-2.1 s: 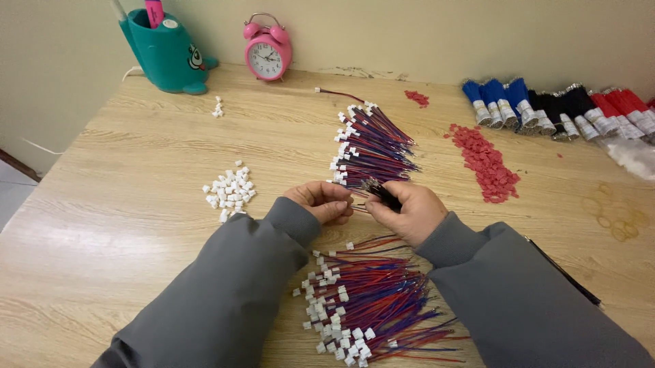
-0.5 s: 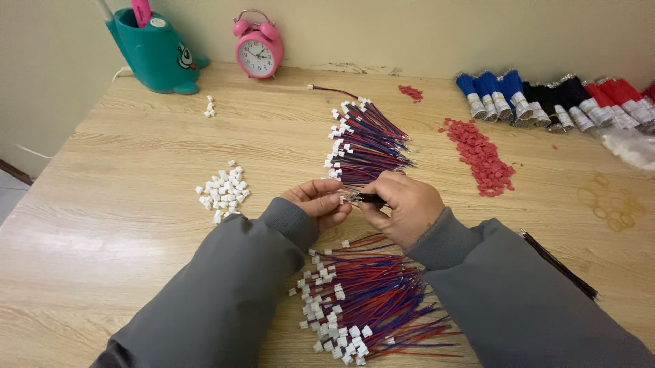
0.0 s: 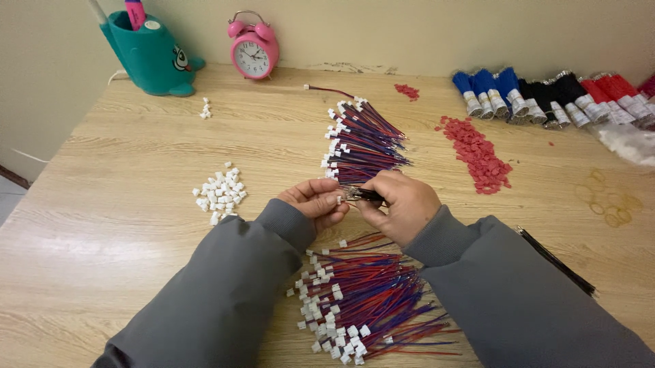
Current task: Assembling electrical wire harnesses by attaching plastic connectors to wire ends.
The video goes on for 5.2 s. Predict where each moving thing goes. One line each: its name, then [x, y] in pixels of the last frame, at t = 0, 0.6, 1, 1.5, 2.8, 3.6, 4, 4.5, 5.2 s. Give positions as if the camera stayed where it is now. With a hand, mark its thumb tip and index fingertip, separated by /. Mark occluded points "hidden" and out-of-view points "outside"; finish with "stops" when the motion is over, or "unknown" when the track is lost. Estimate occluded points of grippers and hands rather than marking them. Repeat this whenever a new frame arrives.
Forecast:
bundle of black wires: [369, 195] [370, 192] [370, 192] [367, 194] [374, 182] [374, 196] stops
red and blue wires with white connector: hidden hidden hidden hidden [366, 239] [364, 219] [352, 203] stops
left hand: [335, 198]/[335, 187] [335, 198]/[337, 185] [338, 200]/[338, 187] [342, 199]/[340, 185] [353, 243]/[356, 226] [346, 201]/[344, 198] [341, 202]/[343, 193] stops

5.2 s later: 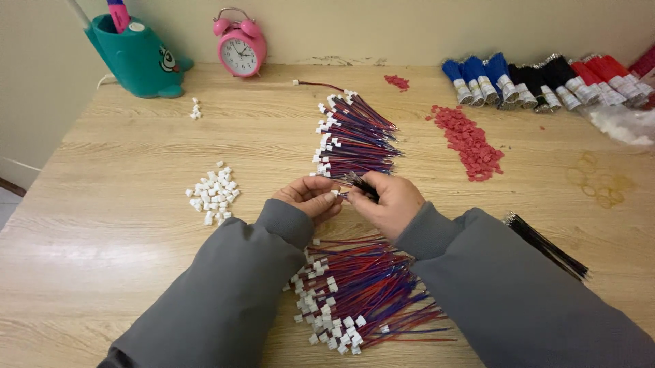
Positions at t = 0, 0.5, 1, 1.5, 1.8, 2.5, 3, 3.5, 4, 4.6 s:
bundle of black wires: [365, 188] [366, 184] [364, 185] [363, 185] [407, 142] [371, 196] [374, 136] [367, 184] [351, 177] [354, 166]
red and blue wires with white connector: [344, 194] [344, 195] [345, 195] [346, 195] [359, 189] [355, 201] [361, 139] [357, 195] [339, 182] [339, 182]
left hand: [335, 194]/[332, 183] [334, 197]/[331, 185] [337, 195]/[334, 185] [340, 196]/[335, 184] [329, 195]/[324, 171] [332, 244]/[326, 232] [332, 243]/[332, 237] [346, 241]/[345, 221] [339, 252]/[341, 247] [326, 239]/[328, 229]
right hand: [355, 198]/[356, 195] [353, 194]/[356, 193] [352, 195]/[357, 196] [354, 194]/[355, 195] [389, 146]/[382, 151] [358, 214]/[374, 204] [372, 155]/[382, 151] [358, 195]/[364, 194] [357, 189]/[355, 185] [342, 178]/[349, 166]

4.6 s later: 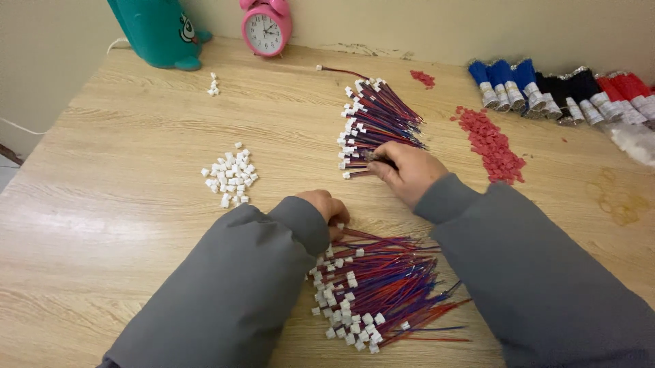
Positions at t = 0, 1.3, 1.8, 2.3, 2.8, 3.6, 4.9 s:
bundle of black wires: [381, 159] [391, 183] [393, 182] [393, 181] [390, 185] [431, 145] [392, 189]
red and blue wires with white connector: [360, 234] [372, 210] [365, 192] [366, 192] [366, 193] [381, 182] [361, 179]
left hand: [341, 231]/[342, 221] [355, 193]/[356, 190] [354, 193]/[358, 176] [356, 194]/[358, 179] [357, 192]/[358, 178] [352, 179]/[350, 167] [358, 195]/[356, 187]
right hand: [369, 170]/[375, 159] [375, 190]/[377, 188] [376, 188]/[378, 189] [377, 192]/[379, 189] [376, 195]/[379, 190] [421, 148]/[416, 152] [370, 192]/[379, 202]

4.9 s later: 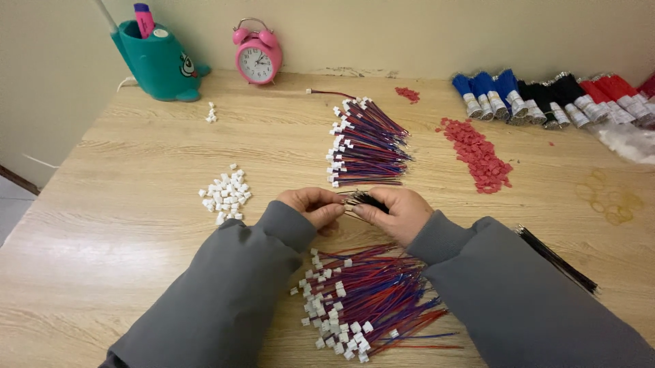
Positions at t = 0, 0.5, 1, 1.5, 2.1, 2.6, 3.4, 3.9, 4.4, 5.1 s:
bundle of black wires: [372, 201] [375, 197] [376, 197] [370, 201] [363, 216] [367, 223] [375, 200] [381, 200] [381, 195] [377, 196]
red and blue wires with white connector: [353, 213] [354, 209] [352, 209] [352, 210] [349, 202] [356, 201] [350, 194] [351, 193] [354, 194] hidden
red and blue wires with white connector: hidden hidden hidden hidden hidden [347, 235] [355, 211] [357, 212] [354, 206] [353, 205]
left hand: [343, 209]/[343, 202] [342, 206]/[345, 202] [342, 209]/[345, 195] [344, 206]/[346, 199] [332, 202]/[335, 187] [334, 195]/[339, 193] [346, 210]/[346, 206] [348, 212]/[348, 204] [343, 207]/[345, 195] [342, 207]/[345, 194]
right hand: [351, 205]/[361, 214] [357, 205]/[359, 202] [360, 205]/[360, 201] [356, 208]/[359, 207] [356, 221]/[353, 213] [359, 230]/[365, 223] [367, 207]/[365, 211] [361, 205]/[361, 201] [370, 202]/[370, 203] [368, 203]/[370, 207]

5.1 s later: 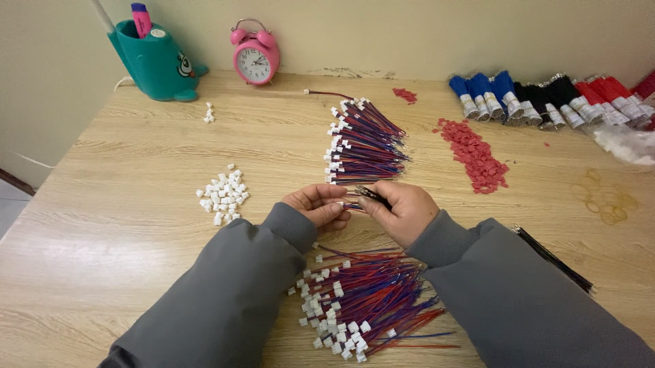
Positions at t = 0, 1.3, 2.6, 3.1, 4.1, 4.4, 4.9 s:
bundle of black wires: [375, 196] [372, 195] [396, 191] [383, 209] [386, 191] [385, 195] [381, 195]
red and blue wires with white connector: hidden [368, 225] [362, 235] [365, 243] [361, 224] [361, 224] [352, 204]
left hand: [340, 207]/[343, 194] [345, 201]/[347, 202] [337, 195]/[338, 199] [340, 198]/[340, 201] [337, 190]/[340, 188] [338, 190]/[341, 189] [338, 197]/[345, 190]
right hand: [366, 203]/[367, 207] [359, 192]/[363, 204] [371, 205]/[366, 194] [354, 221]/[350, 212] [371, 195]/[372, 192] [371, 197]/[370, 195] [369, 202]/[369, 196]

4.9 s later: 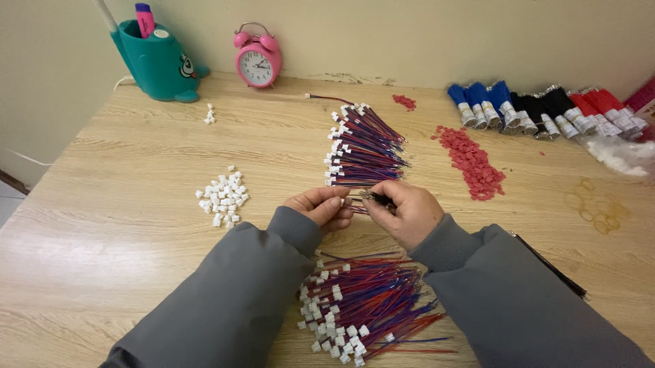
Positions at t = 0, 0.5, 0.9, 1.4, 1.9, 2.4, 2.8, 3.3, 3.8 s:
bundle of black wires: [382, 200] [381, 200] [382, 201] [376, 204] [403, 173] [370, 206] [409, 177] [398, 176] [370, 205]
red and blue wires with white connector: hidden hidden hidden hidden [353, 257] [353, 257] [350, 256] [354, 250] [362, 239]
left hand: [338, 201]/[345, 194] [339, 201]/[343, 190] [339, 202]/[343, 191] [346, 204]/[348, 194] [337, 198]/[336, 186] [321, 256]/[323, 241] [319, 254]/[326, 244] [329, 226]/[338, 223] [342, 213]/[347, 208]
right hand: [369, 207]/[369, 200] [367, 205]/[369, 201] [367, 204]/[371, 202] [363, 207]/[366, 205] [388, 181]/[394, 171] [354, 216]/[357, 206] [399, 182]/[384, 177] [393, 183]/[377, 178] [363, 213]/[365, 219]

